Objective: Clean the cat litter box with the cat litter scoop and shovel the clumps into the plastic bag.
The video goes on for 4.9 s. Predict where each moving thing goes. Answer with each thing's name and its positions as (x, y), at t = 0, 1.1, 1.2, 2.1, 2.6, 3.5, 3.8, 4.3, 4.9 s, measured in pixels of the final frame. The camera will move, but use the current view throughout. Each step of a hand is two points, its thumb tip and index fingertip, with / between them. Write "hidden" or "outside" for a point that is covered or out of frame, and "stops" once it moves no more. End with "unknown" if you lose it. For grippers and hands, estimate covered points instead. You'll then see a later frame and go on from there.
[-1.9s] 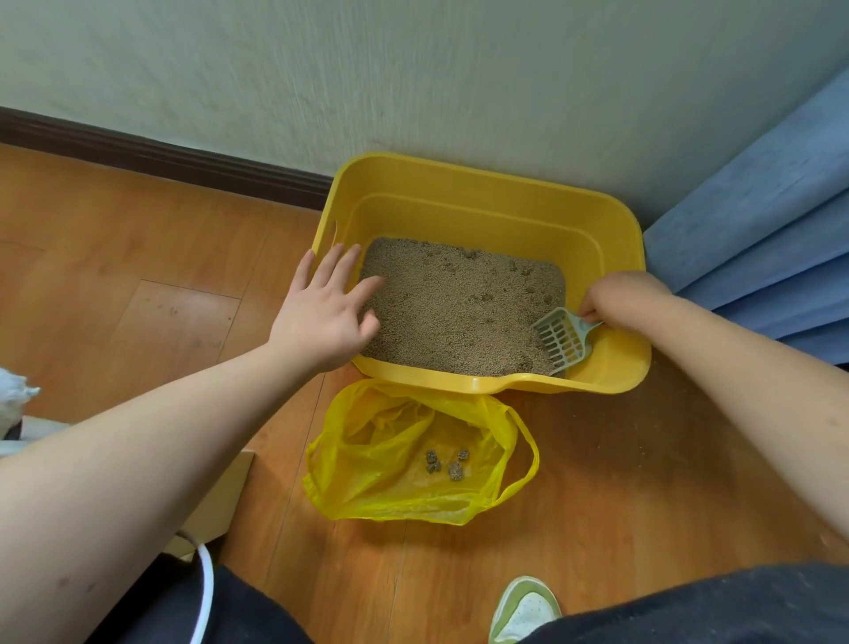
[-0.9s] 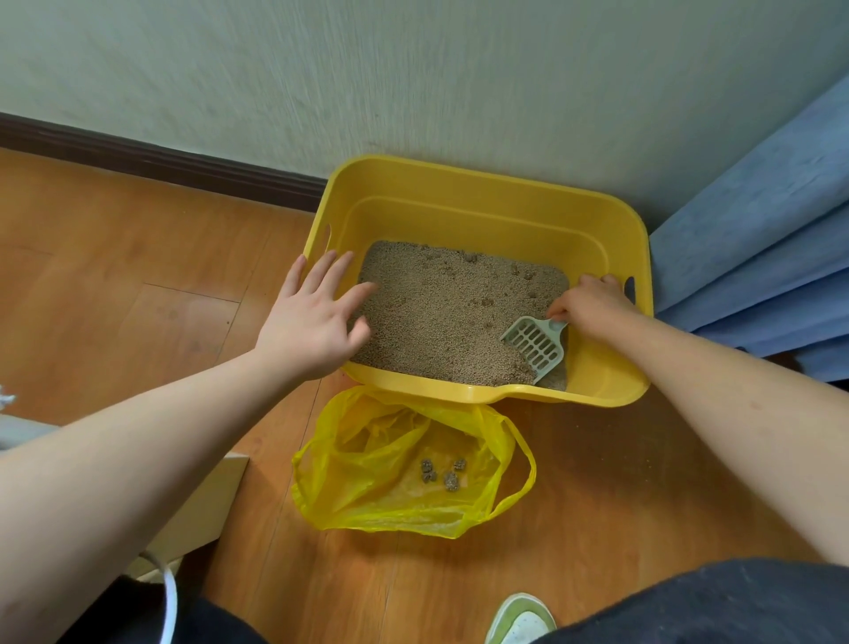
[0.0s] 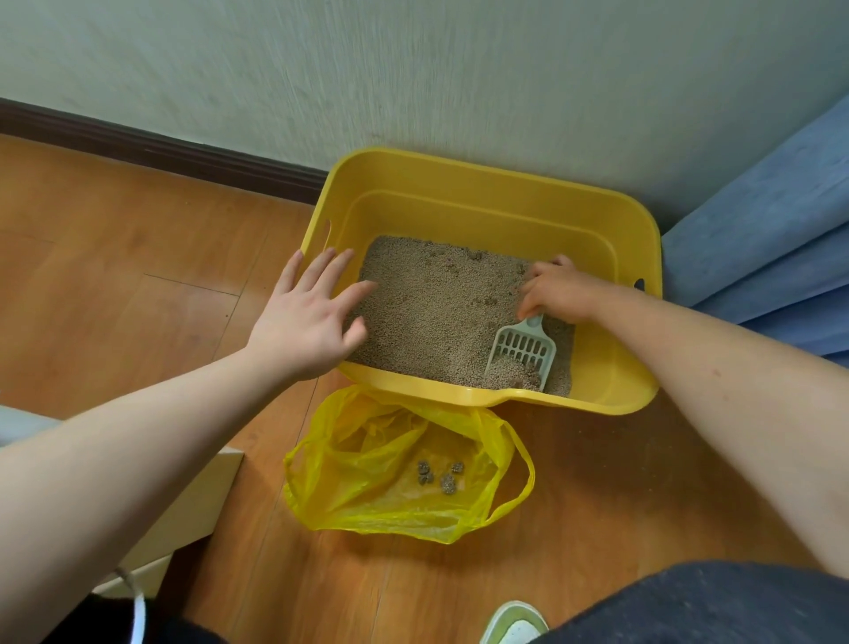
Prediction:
light blue slotted litter scoop: (524, 345) (499, 328) (499, 323) (488, 336) (449, 416) (443, 445) (438, 459) (503, 309) (532, 315)
left hand: (362, 316)/(369, 284) (361, 314)/(368, 282) (361, 313)/(367, 281) (360, 312)/(365, 263) (360, 313)/(368, 266) (360, 311)/(369, 268) (362, 312)/(371, 268) (357, 309)/(363, 263) (358, 310)/(362, 262)
right hand: (524, 320)/(515, 322) (529, 308)/(511, 310) (530, 310)/(512, 312) (540, 322)/(517, 314) (497, 400)/(487, 398) (497, 449)/(478, 446) (505, 467)/(468, 456) (566, 362)/(549, 334) (576, 316)/(564, 318)

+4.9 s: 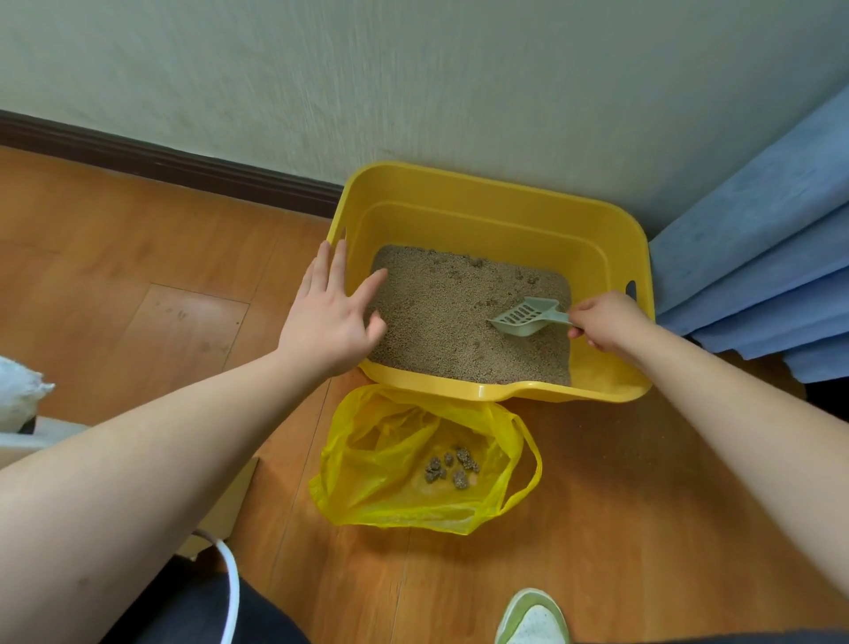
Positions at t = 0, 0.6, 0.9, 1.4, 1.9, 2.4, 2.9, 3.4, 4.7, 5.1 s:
light blue slotted litter scoop: (535, 315) (495, 290) (489, 290) (483, 295) (514, 298) (552, 318) (548, 310) (514, 292) (509, 290) (484, 292)
right hand: (575, 314)/(564, 317) (525, 301)/(515, 299) (520, 305)/(512, 300) (529, 317)/(518, 309) (558, 321)/(549, 317) (589, 337)/(579, 335) (573, 332)/(568, 330) (522, 325)/(514, 319) (520, 326)/(507, 319) (516, 326)/(505, 317)

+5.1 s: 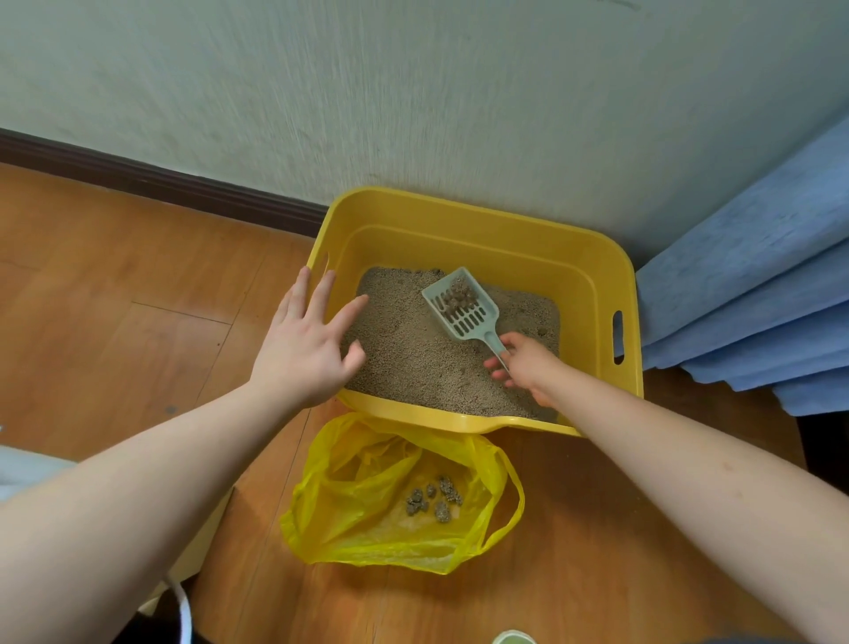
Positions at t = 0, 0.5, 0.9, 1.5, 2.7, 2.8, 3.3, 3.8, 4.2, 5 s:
light blue slotted litter scoop: (471, 317) (477, 337) (485, 348) (447, 463) (527, 331) (527, 343) (449, 321) (520, 323) (488, 318) (407, 290)
right hand: (503, 353)/(492, 343) (517, 365)/(502, 361) (530, 369)/(514, 365) (504, 483)/(487, 474) (573, 358)/(568, 350) (571, 345)/(568, 344) (486, 312)/(480, 317) (558, 309)/(556, 321) (523, 317)/(517, 321) (441, 290)/(437, 293)

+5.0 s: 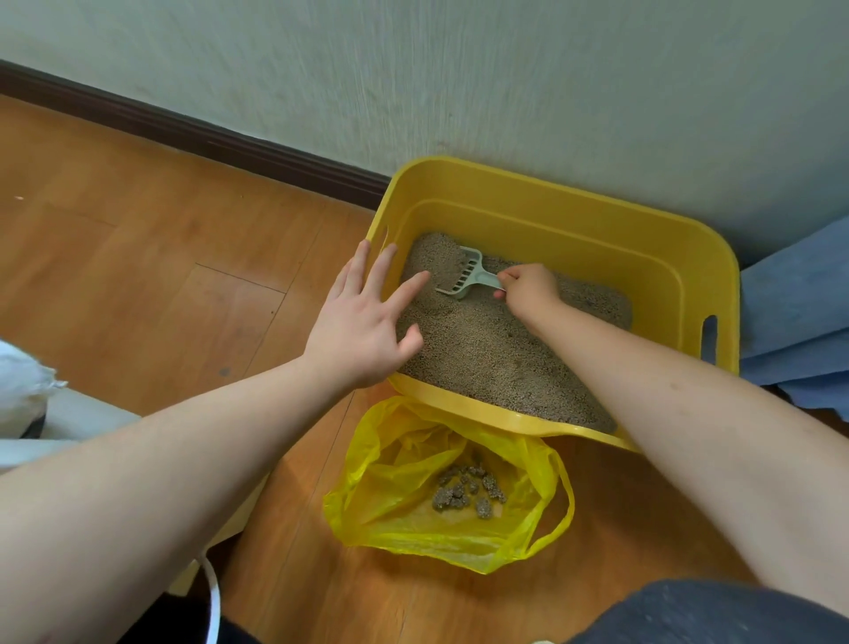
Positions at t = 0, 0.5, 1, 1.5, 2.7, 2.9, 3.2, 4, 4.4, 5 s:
light blue slotted litter scoop: (464, 272) (462, 272) (499, 274) (536, 324) (482, 336) (447, 335) (445, 340) (440, 328) (437, 337) (469, 316)
left hand: (416, 323)/(421, 271) (416, 322)/(421, 269) (416, 319)/(411, 276) (416, 322)/(413, 274) (416, 309)/(415, 273) (414, 304)/(414, 276) (411, 303)/(414, 276) (409, 304)/(412, 273) (406, 300)/(410, 272) (396, 294)/(401, 264)
right hand: (501, 275)/(497, 277) (499, 283)/(491, 279) (547, 299)/(535, 289) (592, 322)/(576, 321) (518, 332)/(513, 332) (481, 328)/(474, 325) (481, 337)/(472, 336) (470, 304)/(463, 313) (478, 333)/(469, 335) (526, 325)/(509, 317)

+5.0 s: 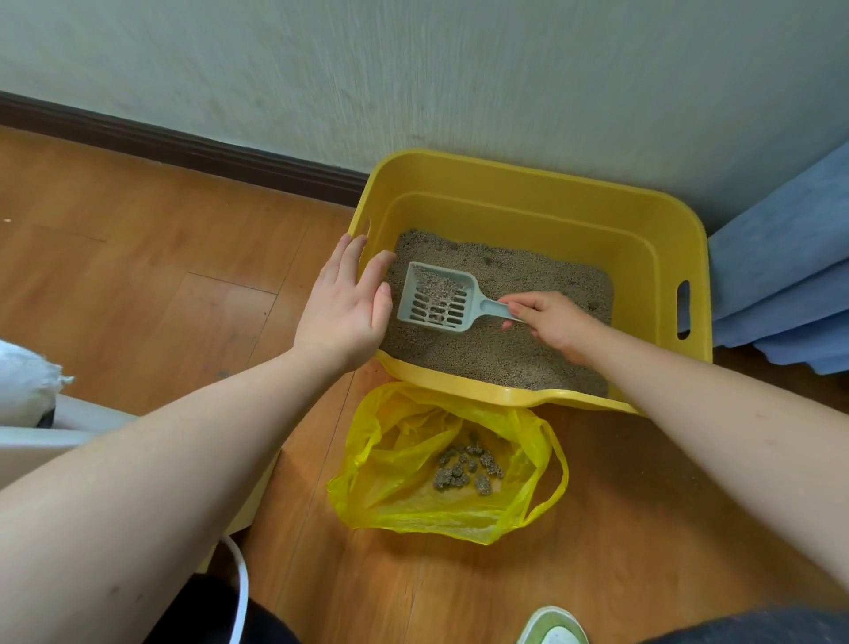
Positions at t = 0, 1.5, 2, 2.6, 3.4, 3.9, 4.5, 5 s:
light blue slotted litter scoop: (455, 301) (478, 297) (516, 308) (502, 411) (489, 449) (576, 295) (486, 324) (479, 323)
left hand: (382, 282)/(385, 254) (383, 290)/(386, 256) (388, 297)/(387, 262) (386, 291)/(382, 266) (384, 303)/(387, 263) stops
right hand: (510, 306)/(493, 300) (527, 296)/(513, 293) (577, 317)/(558, 311) (571, 420)/(550, 417) (577, 490)/(547, 465) (635, 341)/(621, 321) (528, 318)/(515, 320) (514, 315)/(524, 304)

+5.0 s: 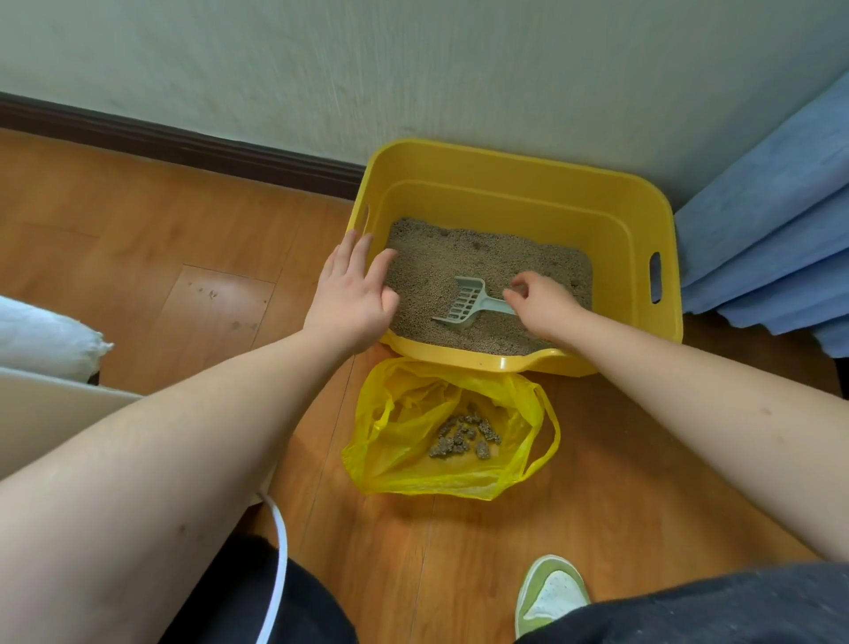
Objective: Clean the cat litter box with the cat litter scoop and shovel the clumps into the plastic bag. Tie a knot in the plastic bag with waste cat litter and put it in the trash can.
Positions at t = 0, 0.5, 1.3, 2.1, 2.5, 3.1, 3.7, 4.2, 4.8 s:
yellow plastic bag: (446, 429) (446, 429) (438, 426) (453, 442) (487, 474) hidden hidden hidden hidden
left hand: (388, 285)/(388, 249) (417, 327)/(424, 294) (344, 450)/(347, 428) (364, 493)/(353, 452) (366, 481)/(346, 526) unknown
right hand: (506, 290)/(514, 281) (507, 335)/(510, 374) (526, 416)/(542, 434) (563, 510)/(563, 537) (627, 508)/(608, 529) unknown

